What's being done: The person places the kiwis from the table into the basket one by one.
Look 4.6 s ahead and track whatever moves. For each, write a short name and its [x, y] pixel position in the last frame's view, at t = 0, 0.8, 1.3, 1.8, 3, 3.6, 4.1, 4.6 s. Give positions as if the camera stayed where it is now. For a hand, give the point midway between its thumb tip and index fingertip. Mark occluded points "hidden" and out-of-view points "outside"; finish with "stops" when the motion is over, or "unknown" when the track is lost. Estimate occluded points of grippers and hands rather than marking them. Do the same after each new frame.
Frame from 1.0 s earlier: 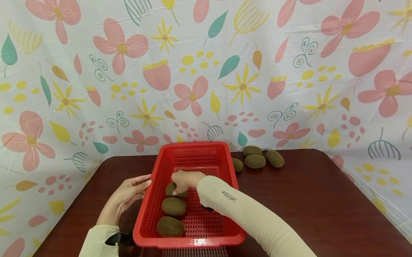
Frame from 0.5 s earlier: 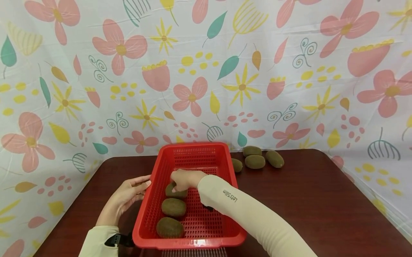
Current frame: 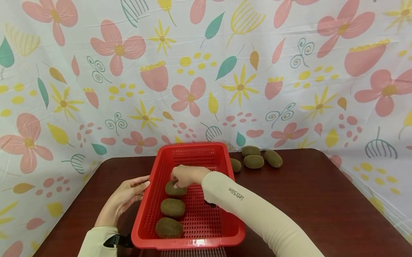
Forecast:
right hand: [180, 185] [194, 165] [226, 148] [237, 151] [235, 162] [237, 167] [239, 167] [245, 161]

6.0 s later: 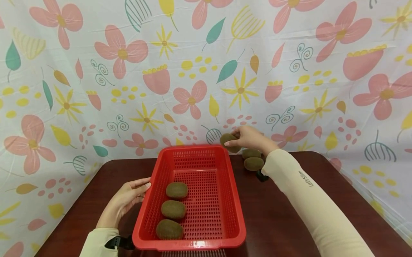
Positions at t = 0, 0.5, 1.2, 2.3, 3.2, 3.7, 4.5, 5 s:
brown kiwi: [230, 143] [209, 141] [193, 158] [197, 173] [199, 170] stops
right hand: [239, 143] [213, 144] [198, 160] [198, 173] [201, 169] [205, 160] [226, 141] [253, 145]

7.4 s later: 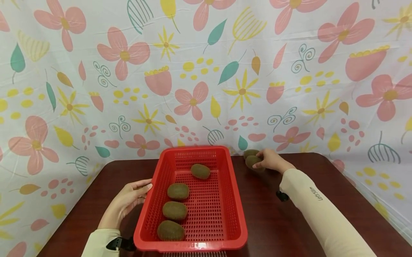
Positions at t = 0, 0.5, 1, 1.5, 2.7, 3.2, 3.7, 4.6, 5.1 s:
brown kiwi: [255, 163] [253, 155] [245, 145] [226, 141] [187, 153] [184, 166] [182, 174] [183, 177] [185, 178]
right hand: [261, 162] [263, 157] [252, 148] [233, 139] [193, 153] [190, 170] [189, 175] [188, 178] [191, 173]

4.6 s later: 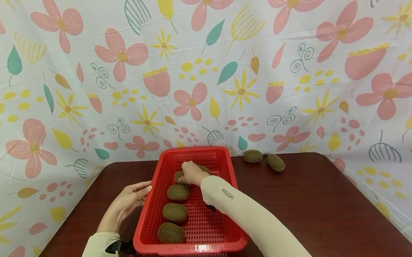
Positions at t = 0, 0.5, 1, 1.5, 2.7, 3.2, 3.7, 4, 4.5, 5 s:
brown kiwi: [276, 163] [276, 163] [276, 163] [276, 163] [275, 163] [274, 161] [274, 161] [274, 160] [272, 158] [267, 154]
right hand: [188, 179] [191, 175] [195, 162] [219, 146] [279, 156] [279, 163] [279, 162] [279, 162] [277, 161] [273, 156]

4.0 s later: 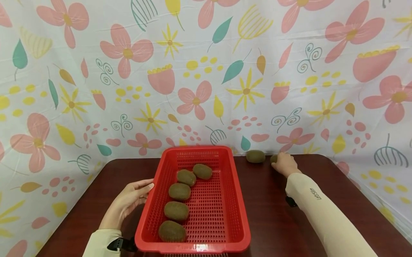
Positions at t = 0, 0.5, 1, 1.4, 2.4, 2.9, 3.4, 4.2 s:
brown kiwi: [277, 161] [276, 159] [270, 155] [260, 147] [218, 141] [205, 152] [200, 164] [205, 181]
right hand: [282, 163] [281, 162] [277, 157] [267, 150] [224, 140] [210, 154] [209, 165] [210, 178]

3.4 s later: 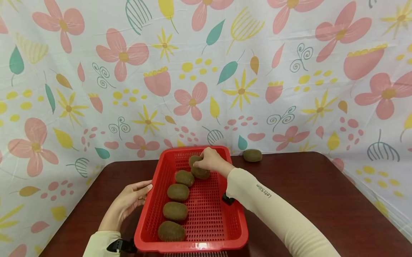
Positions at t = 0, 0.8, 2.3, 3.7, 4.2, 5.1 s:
brown kiwi: [198, 163] [202, 181] [203, 191] stops
right hand: [206, 164] [208, 178] [210, 172] [250, 142] [257, 148] [257, 154]

